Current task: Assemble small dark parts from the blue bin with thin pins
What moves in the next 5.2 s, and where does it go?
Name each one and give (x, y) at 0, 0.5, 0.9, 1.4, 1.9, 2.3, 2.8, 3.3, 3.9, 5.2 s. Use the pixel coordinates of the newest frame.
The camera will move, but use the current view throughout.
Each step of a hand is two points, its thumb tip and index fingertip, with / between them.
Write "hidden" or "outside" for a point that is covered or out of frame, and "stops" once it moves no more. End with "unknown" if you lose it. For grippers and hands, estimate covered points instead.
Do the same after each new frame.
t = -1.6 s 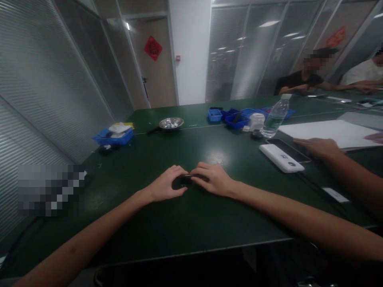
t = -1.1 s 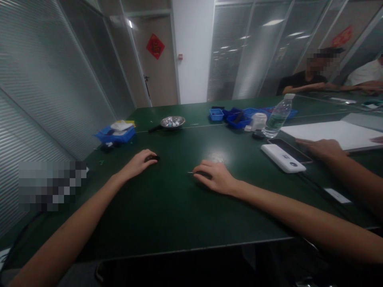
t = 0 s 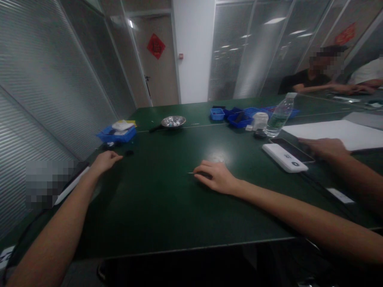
small black part: (129, 152) (129, 152) (129, 152) (129, 152) (131, 152) (132, 152) (173, 167) (184, 177) stops
left hand: (119, 163)/(114, 165) (121, 158)/(120, 156) (123, 157)/(122, 155) (125, 158)/(123, 157) (129, 161)/(129, 162) (129, 160)/(128, 162) (168, 176)/(171, 175) (182, 185)/(182, 182) (182, 185)/(185, 181) (184, 187)/(189, 182)

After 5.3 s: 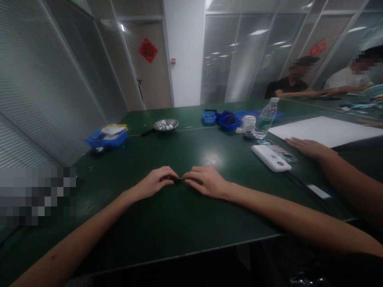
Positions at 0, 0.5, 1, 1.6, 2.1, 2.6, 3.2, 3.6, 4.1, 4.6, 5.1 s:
small black part: (175, 180) (127, 157) (124, 157) (124, 157) (124, 157) (124, 157) (124, 157) (124, 157) (124, 157) (125, 157) (165, 167)
left hand: (171, 188)/(176, 186) (125, 165)/(125, 161) (104, 162)/(111, 151) (114, 168)/(112, 169) unknown

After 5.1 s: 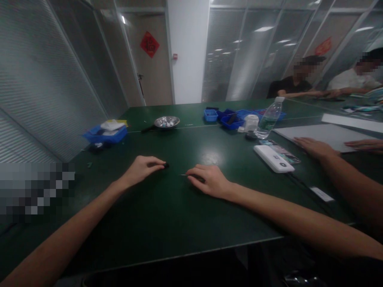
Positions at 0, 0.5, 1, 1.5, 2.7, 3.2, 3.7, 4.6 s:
small black part: (165, 165) (176, 181) (178, 182) (180, 184) (166, 169) (124, 155) stops
left hand: (158, 173)/(162, 170) (174, 189)/(177, 186) (175, 189)/(178, 186) (177, 191)/(179, 189) (166, 183)/(170, 177) (123, 163)/(122, 160) (112, 161)/(109, 157) (112, 159)/(111, 156)
right hand: (188, 185)/(184, 181) (187, 189)/(184, 185) (187, 190)/(183, 186) (186, 192)/(182, 188) (191, 179)/(191, 177) stops

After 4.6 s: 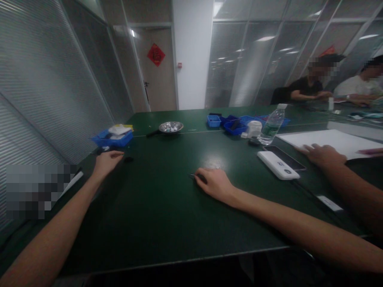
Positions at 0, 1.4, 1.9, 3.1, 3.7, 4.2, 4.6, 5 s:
small black part: (129, 159) (129, 159) (128, 159) (178, 183) (180, 186) (181, 188) stops
thin metal-tipped tool with dark handle: (200, 177) (200, 177) (200, 177) (197, 182) (193, 185) (192, 186) stops
left hand: (119, 162)/(118, 160) (124, 163)/(124, 162) (122, 167)/(126, 166) (174, 190)/(174, 190) (176, 194)/(177, 191) (178, 195)/(177, 193) (177, 195)/(178, 193) (182, 198)/(181, 195)
right hand: (195, 184)/(195, 183) (195, 185)/(194, 183) (195, 185)/(194, 184) (192, 191)/(189, 186) (190, 194)/(186, 190) (191, 196)/(187, 193) stops

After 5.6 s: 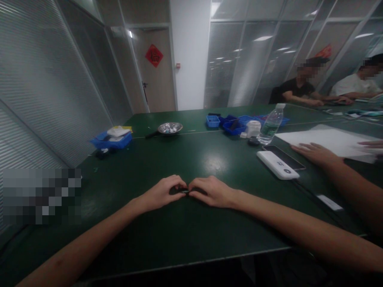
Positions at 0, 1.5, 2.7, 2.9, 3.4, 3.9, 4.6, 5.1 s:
small black part: (184, 192) (126, 159) (128, 159) (128, 159) (128, 159) (128, 159) (130, 159) (155, 162)
left hand: (182, 202)/(184, 198) (123, 167)/(124, 166) (126, 165)/(126, 165) (125, 166)/(125, 165) (126, 165)/(124, 165) (127, 164)/(124, 165) (129, 166)/(127, 167) (149, 170)/(150, 169)

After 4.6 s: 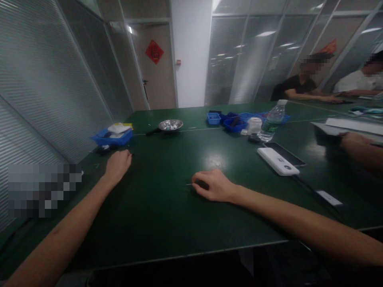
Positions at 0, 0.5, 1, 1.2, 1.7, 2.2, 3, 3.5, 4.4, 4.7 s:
small black part: (130, 155) (156, 158) (180, 180) (182, 183) (182, 184) (185, 185) (183, 182) (184, 183) (183, 181) (171, 172)
left hand: (129, 162)/(128, 163) (149, 166)/(150, 164) (174, 187)/(176, 186) (176, 190)/(178, 188) (178, 190)/(179, 187) (181, 193)/(181, 190) (183, 194)/(185, 181) (182, 194)/(186, 183) (180, 194)/(183, 187) (170, 183)/(171, 180)

